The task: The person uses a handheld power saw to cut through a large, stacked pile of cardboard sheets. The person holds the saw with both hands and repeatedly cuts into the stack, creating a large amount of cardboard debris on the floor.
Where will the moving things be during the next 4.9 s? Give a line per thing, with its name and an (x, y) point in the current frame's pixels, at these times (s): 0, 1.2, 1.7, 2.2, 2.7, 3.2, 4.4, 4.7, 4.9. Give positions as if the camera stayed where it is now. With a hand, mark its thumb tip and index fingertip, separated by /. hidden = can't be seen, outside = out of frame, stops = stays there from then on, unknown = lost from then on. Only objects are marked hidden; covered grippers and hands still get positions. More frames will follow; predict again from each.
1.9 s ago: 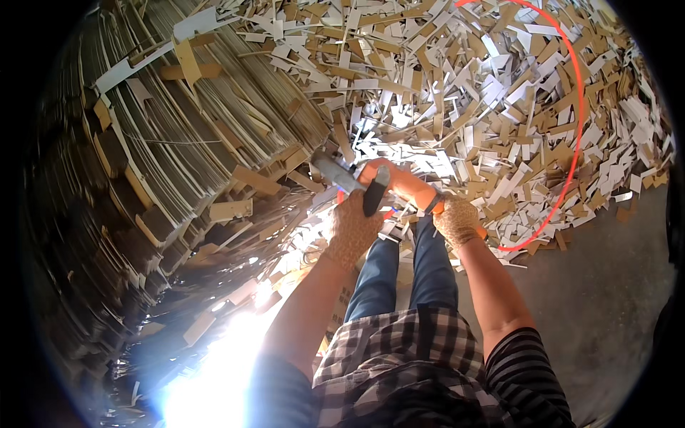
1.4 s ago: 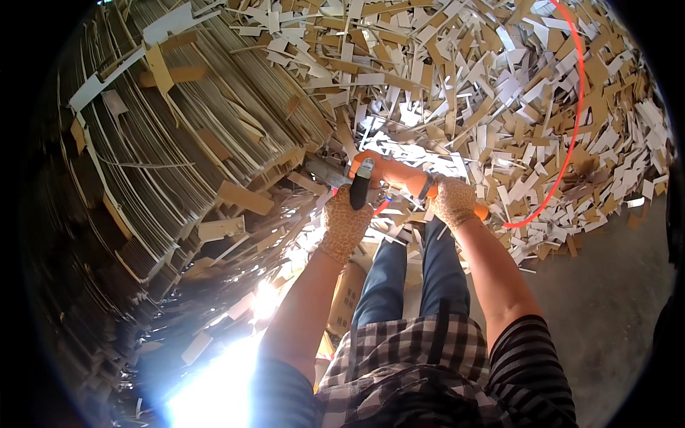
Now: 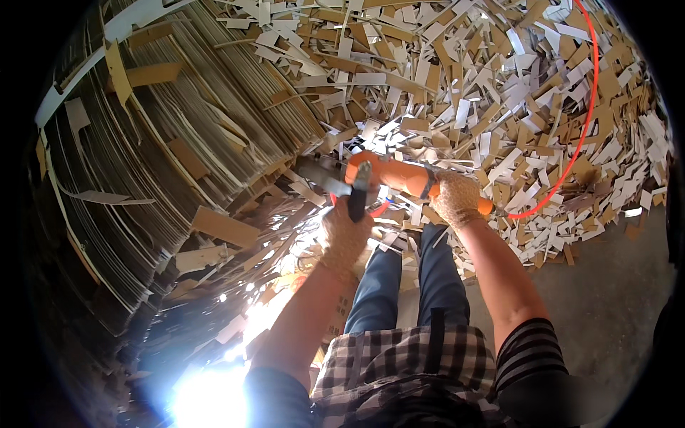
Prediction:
orange handheld power saw with red air hose: (383, 175) (386, 154) (423, 299) (470, 407) hidden hidden outside outside (241, 5)
left hand: (364, 210)/(352, 199) (356, 176)/(352, 165) (402, 329)/(402, 290) outside unknown
right hand: (434, 191)/(437, 180) (434, 178)/(441, 169) (460, 326)/(472, 318) (542, 399)/(553, 378) unknown

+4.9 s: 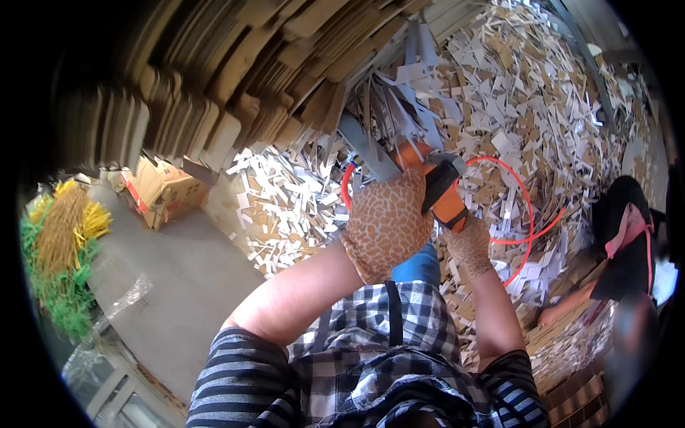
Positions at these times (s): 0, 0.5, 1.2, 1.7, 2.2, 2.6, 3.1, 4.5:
orange handheld power saw with red air hose: (420, 171) (416, 142) (415, 158) (408, 136) (399, 139) (407, 145) (414, 169) (412, 162)
left hand: (427, 213)/(418, 180) (429, 198)/(423, 172) (426, 204)/(421, 181) (419, 197)/(415, 173) (408, 186)/(403, 162) (417, 185)/(411, 170) (403, 172)/(402, 151) (398, 171)/(390, 152)
right hand: (444, 226)/(452, 217) (443, 198)/(448, 179) (437, 205)/(446, 185) (419, 196)/(428, 175) (419, 192)/(427, 176) (422, 189)/(426, 183) (423, 193)/(430, 189) (411, 184)/(415, 177)

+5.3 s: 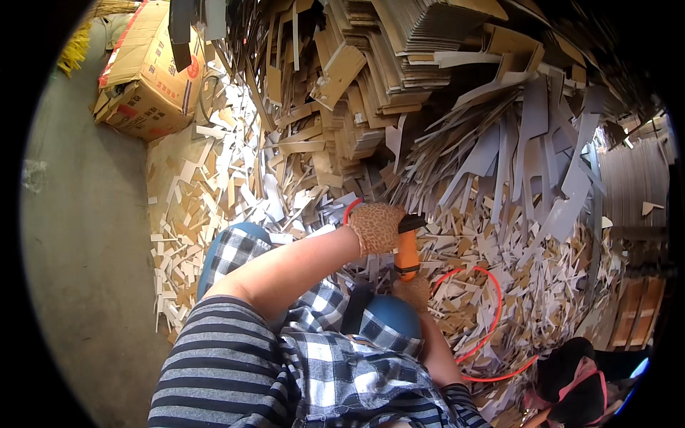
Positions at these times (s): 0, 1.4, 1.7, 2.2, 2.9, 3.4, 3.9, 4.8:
orange handheld power saw with red air hose: (406, 246) (479, 292) (558, 271) (573, 213) (526, 213) (548, 208) (535, 212) (518, 191)
left hand: (401, 238)/(395, 226) (470, 343)/(474, 323) (550, 375)/(563, 342) (584, 316)/(590, 278) (544, 283)/(543, 251) (567, 307)/(579, 267) (560, 292)/(561, 265) (543, 264)/(541, 236)
right hand: (395, 282)/(404, 280) (420, 342)/(431, 330) (475, 328)/(484, 311) (507, 285)/(516, 273) (481, 291)/(490, 275) (497, 275)/(494, 267) (490, 281)/(498, 267) (479, 261)/(479, 251)

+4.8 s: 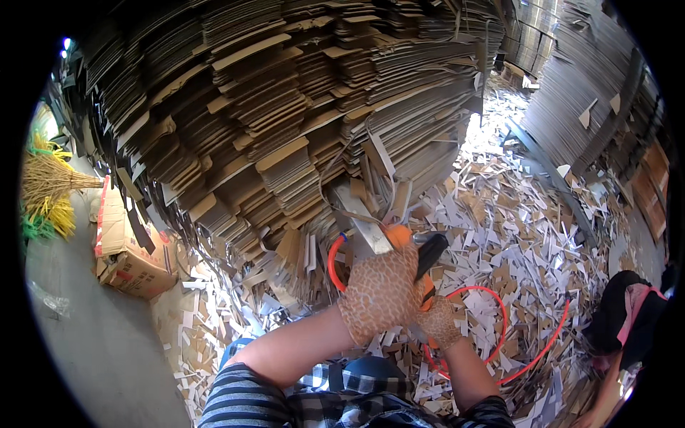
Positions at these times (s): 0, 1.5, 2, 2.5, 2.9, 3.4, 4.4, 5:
orange handheld power saw with red air hose: (393, 238) (400, 306) (396, 290) (391, 287) (389, 285) (387, 288) (377, 361) (557, 363)
left hand: (422, 284)/(411, 264) (398, 313)/(394, 296) (386, 288)/(386, 272) (382, 285)/(378, 269) (384, 278)/(373, 265) (374, 286)/(362, 276) (359, 354)/(351, 348) (644, 337)/(612, 270)
right hand: (407, 305)/(411, 297) (400, 338)/(403, 335) (398, 322)/(406, 318) (398, 319)/(405, 313) (398, 324)/(405, 313) (400, 329)/(410, 321) (388, 412)/(402, 408) outside

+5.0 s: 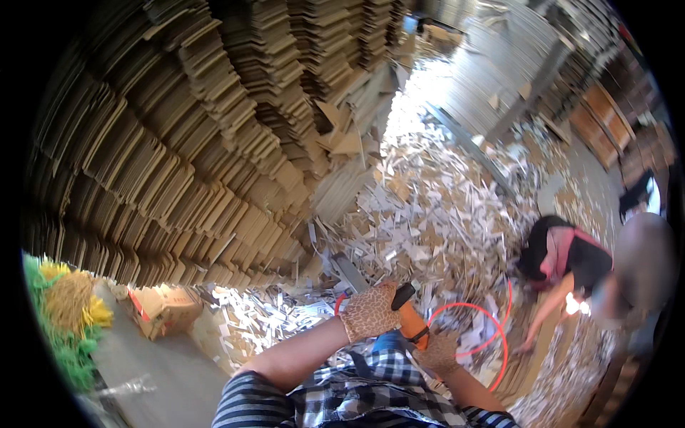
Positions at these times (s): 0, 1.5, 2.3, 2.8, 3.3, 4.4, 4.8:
orange handheld power saw with red air hose: (404, 310) (399, 225) (413, 198) (431, 139) (430, 141) (434, 158) (438, 161)
left hand: (398, 314)/(399, 291) (430, 236)/(421, 213) (437, 225)/(428, 207) (477, 151)/(460, 137) (473, 137)/(457, 129) (456, 146)/(442, 134) (448, 146)/(437, 140)
right hand: (416, 348)/(425, 341) (440, 270)/(443, 259) (440, 258)/(445, 251) (461, 209)/(459, 203) (464, 197)/(460, 191) (456, 206)/(460, 205) (454, 205)/(456, 205)

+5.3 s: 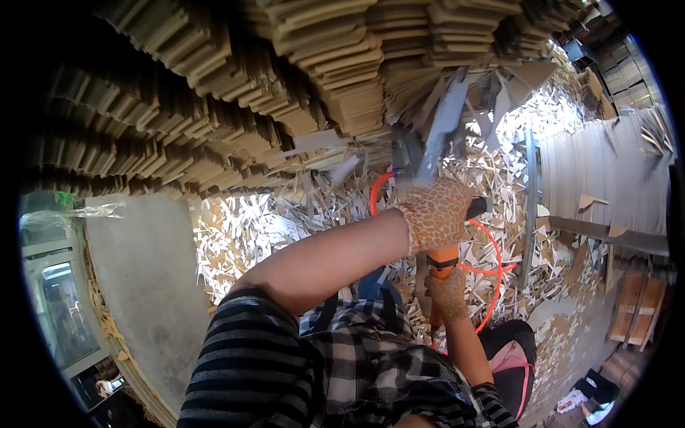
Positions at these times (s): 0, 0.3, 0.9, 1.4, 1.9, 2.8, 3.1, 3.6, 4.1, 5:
orange handheld power saw with red air hose: (441, 253) (436, 179) (414, 198) (419, 166) (430, 235) (429, 182) (418, 234) (396, 231) (387, 234) (398, 232)
left hand: (452, 228)/(449, 214) (446, 240)/(451, 216) (416, 244)/(422, 226) (430, 246)/(440, 228) (437, 238)/(441, 222) (424, 276)/(435, 262) (417, 244)/(426, 228) (381, 228)/(382, 224) (378, 228)/(382, 219) (395, 251)/(402, 237)
right hand: (432, 275)/(434, 270) (424, 266)/(434, 250) (404, 252)/(414, 238) (425, 232)/(435, 221) (427, 240)/(434, 232) (426, 240)/(436, 231) (409, 242)/(415, 243) (417, 224)/(439, 210) (405, 119)/(403, 101) (399, 270)/(406, 259)

